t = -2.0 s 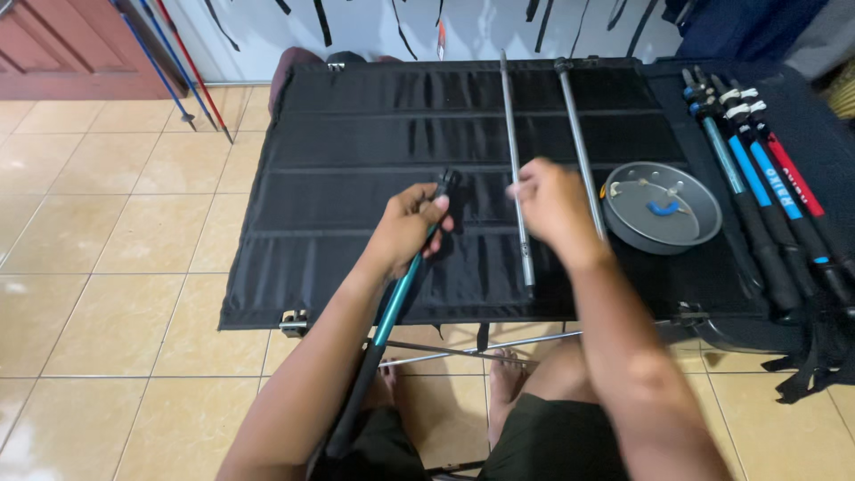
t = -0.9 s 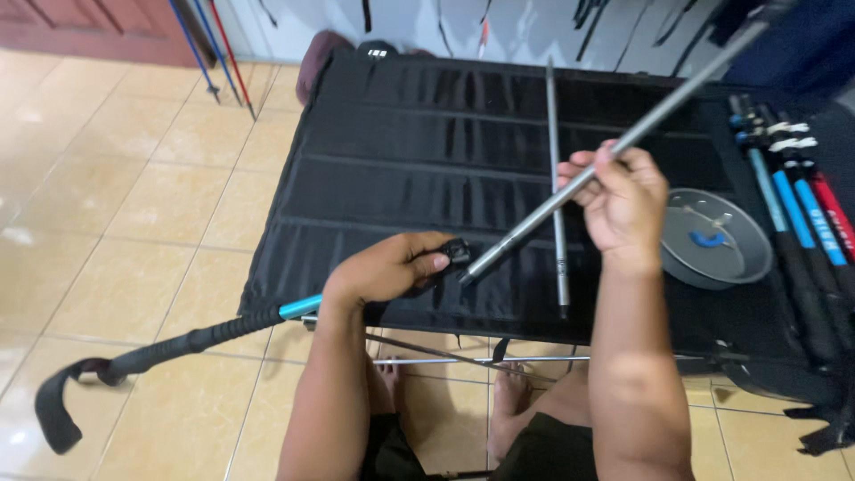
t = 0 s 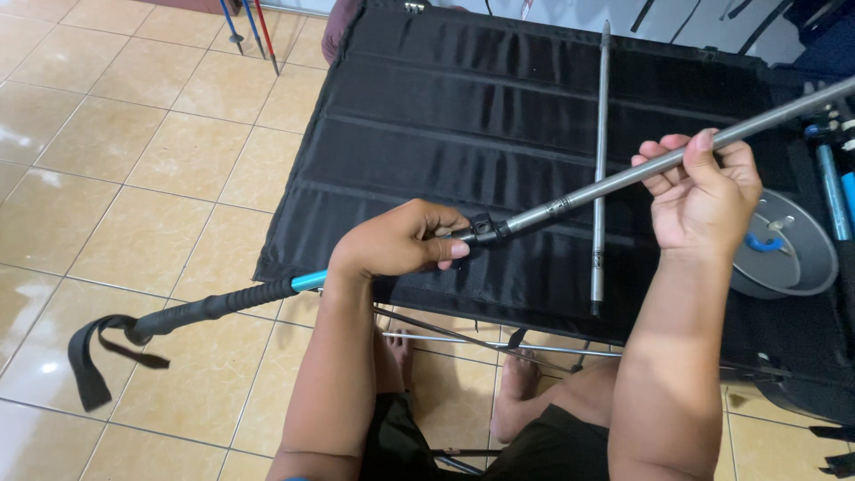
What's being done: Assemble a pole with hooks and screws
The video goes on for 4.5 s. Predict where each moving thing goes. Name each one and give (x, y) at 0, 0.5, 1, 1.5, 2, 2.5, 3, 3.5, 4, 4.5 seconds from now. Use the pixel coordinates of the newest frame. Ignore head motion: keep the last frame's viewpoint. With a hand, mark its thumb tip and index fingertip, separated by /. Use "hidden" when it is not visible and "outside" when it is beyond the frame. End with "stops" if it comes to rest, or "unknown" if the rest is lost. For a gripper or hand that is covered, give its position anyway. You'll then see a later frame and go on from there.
teal trekking pole section with black grip: (301, 283) (311, 288) (315, 276) (299, 271) (318, 262) (327, 265) (308, 249) (326, 268) (372, 320) (440, 386)
silver tube with black clamp: (689, 155) (683, 151) (694, 179) (644, 180) (564, 216) (564, 224) (576, 201) (546, 204) (570, 198) (584, 185)
left hand: (471, 248)/(444, 257) (476, 231)/(465, 245) (465, 238)/(431, 252) (452, 232)/(436, 254) (479, 234)/(458, 255) (484, 240)/(468, 258) (464, 222)/(444, 245) (484, 231)/(474, 232) (513, 252)/(500, 233) (551, 272)/(538, 282)
right hand: (695, 133)/(703, 137) (661, 138)/(668, 143) (768, 140)/(722, 165) (691, 133)/(661, 167) (657, 156)/(622, 200) (690, 162)/(653, 206) (683, 151)/(650, 163) (568, 165)/(541, 185) (595, 171)/(572, 184) (606, 166)/(600, 188)

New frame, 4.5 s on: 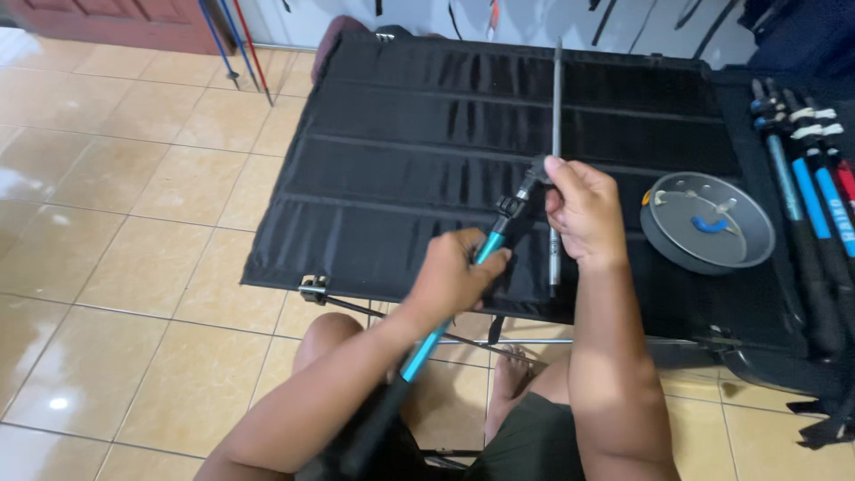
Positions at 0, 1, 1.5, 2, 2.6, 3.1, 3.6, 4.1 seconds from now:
teal trekking pole section with black grip: (412, 370) (432, 378) (429, 358) (419, 361) (409, 364) stops
silver tube with black clamp: (530, 179) (528, 186) (510, 166) (494, 168) (485, 172) stops
blue clamp lever with bolt: (709, 226) (709, 226) (700, 222) (678, 174) (496, 181) (483, 198) (471, 199) (469, 204)
left hand: (504, 257)/(493, 268) (506, 226)/(519, 245) (496, 213)/(497, 220) (488, 218)/(473, 217) (482, 227)/(468, 222) (479, 226)/(468, 221) (483, 232)/(469, 223) (476, 224)/(467, 194)
right hand: (551, 162)/(548, 182) (540, 165)/(533, 158) (722, 228)/(699, 211) (685, 178)/(681, 170) (509, 183)/(504, 175) (489, 205)/(489, 200) (479, 198)/(481, 205) (472, 194)/(481, 195)

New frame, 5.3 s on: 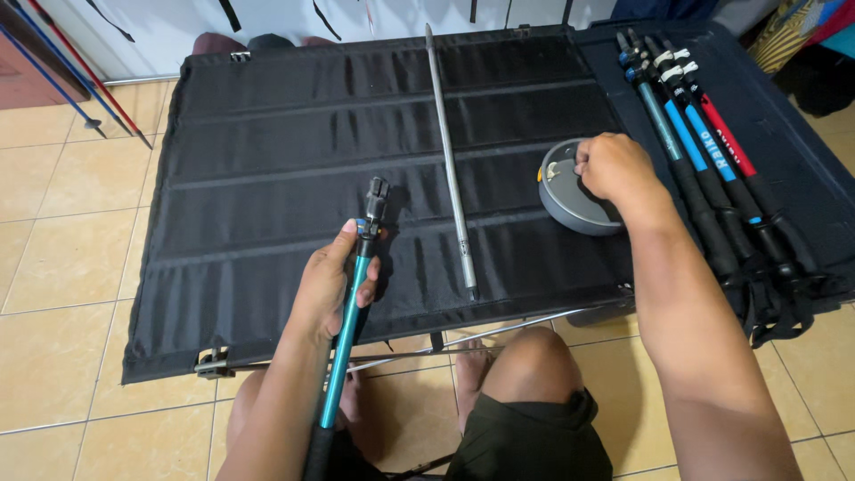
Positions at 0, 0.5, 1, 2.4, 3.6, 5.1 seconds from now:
silver tube with black clamp: (377, 196) (377, 196) (358, 193) stops
blue clamp lever with bolt: (363, 228) (362, 225) hidden (330, 228) stops
small metal thumb nut: hidden (628, 148) (439, 190) (364, 233) stops
left hand: (355, 219)/(378, 241) (351, 222)/(371, 236) (336, 219)/(347, 223) (335, 227)/(343, 229) stops
right hand: (587, 166)/(581, 168) (633, 139)/(635, 119) (439, 179)/(445, 159) (365, 239)/(367, 228) (362, 234)/(364, 226) (366, 232)/(367, 232)

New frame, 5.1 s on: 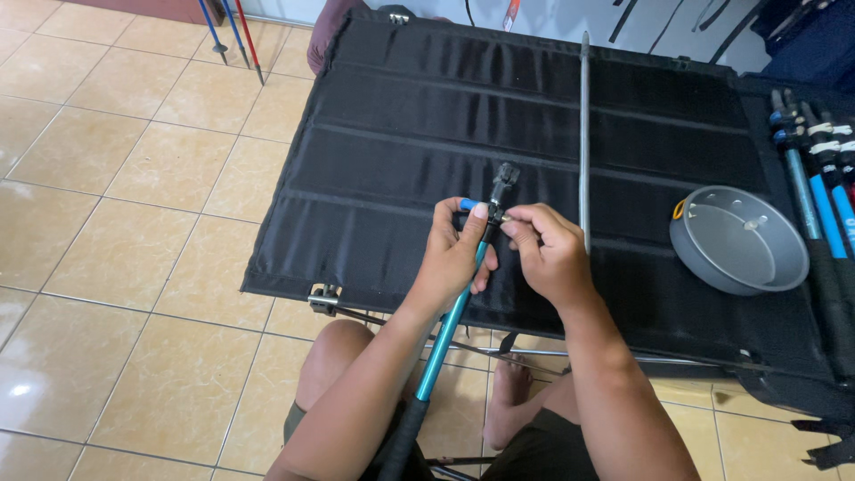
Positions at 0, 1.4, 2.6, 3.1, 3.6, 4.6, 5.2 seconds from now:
right hand: (507, 219)/(506, 219) (504, 221)/(508, 214) (511, 214)/(505, 228) (510, 215)/(506, 229) (509, 218)/(508, 221) (514, 215)/(504, 237) (523, 210)/(511, 223)

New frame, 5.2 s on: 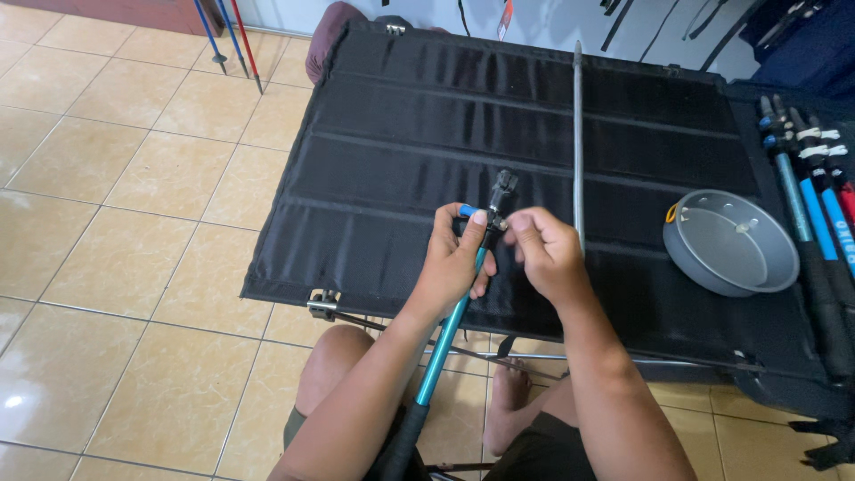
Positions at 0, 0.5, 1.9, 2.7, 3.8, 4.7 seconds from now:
left hand: (481, 215)/(475, 214) (479, 214)/(474, 214) (476, 213)/(473, 216) (465, 210)/(473, 212) (471, 210)/(483, 218) (460, 195)/(495, 233)
right hand: (518, 214)/(506, 227) (516, 216)/(508, 231) (502, 226)/(506, 222) (504, 224)/(507, 226) (500, 229)/(505, 227) (511, 223)/(507, 233)

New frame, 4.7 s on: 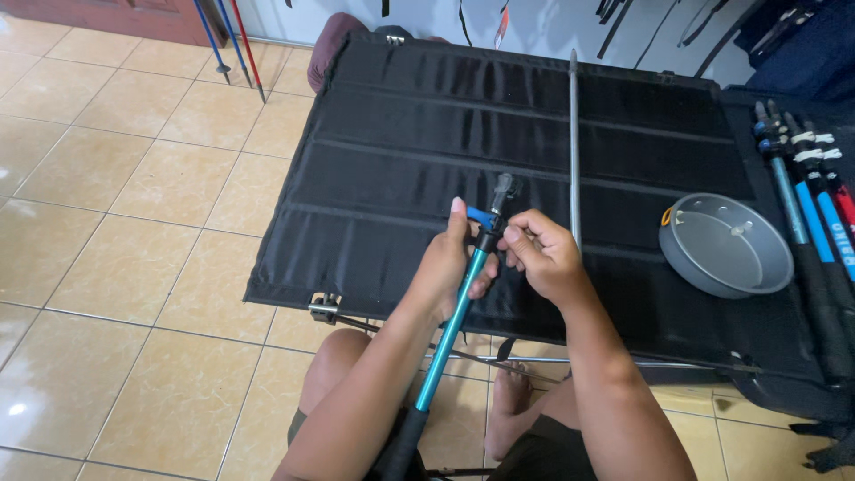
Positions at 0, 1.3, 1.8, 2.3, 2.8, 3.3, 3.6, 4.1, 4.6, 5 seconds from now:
teal trekking pole section with black grip: (425, 401) (438, 419) (431, 405) (430, 408) (433, 414) (430, 406) (429, 407) (436, 419) stops
silver tube with black clamp: (502, 191) (541, 206) (512, 196) (511, 196) (527, 198) (513, 195) (514, 197) (532, 203) (514, 197) (524, 199)
blue clamp lever with bolt: (478, 215) (508, 235) (482, 221) (481, 221) (496, 226) (481, 221) (482, 222) (501, 232) (484, 226) (492, 229)
small metal thumb nut: (504, 234) (534, 248) (511, 234) (508, 235) (524, 239) (512, 234) (511, 235) (527, 247) (513, 238) (523, 243)
left hand: (457, 200)/(492, 236) (486, 211)/(535, 266) (452, 205)/(512, 251) (454, 203)/(511, 252) (473, 215)/(517, 230) (457, 202)/(512, 253) (454, 204)/(512, 253) (478, 211)/(528, 263) (460, 208)/(513, 257) (466, 212)/(521, 261)
right hand: (508, 226)/(504, 236) (537, 220)/(513, 224) (511, 228)/(509, 244) (506, 241)/(513, 232) (529, 222)/(496, 217) (510, 233)/(514, 230) (513, 235)/(514, 231) (533, 225)/(506, 205) (511, 240)/(512, 235) (540, 217)/(520, 201)

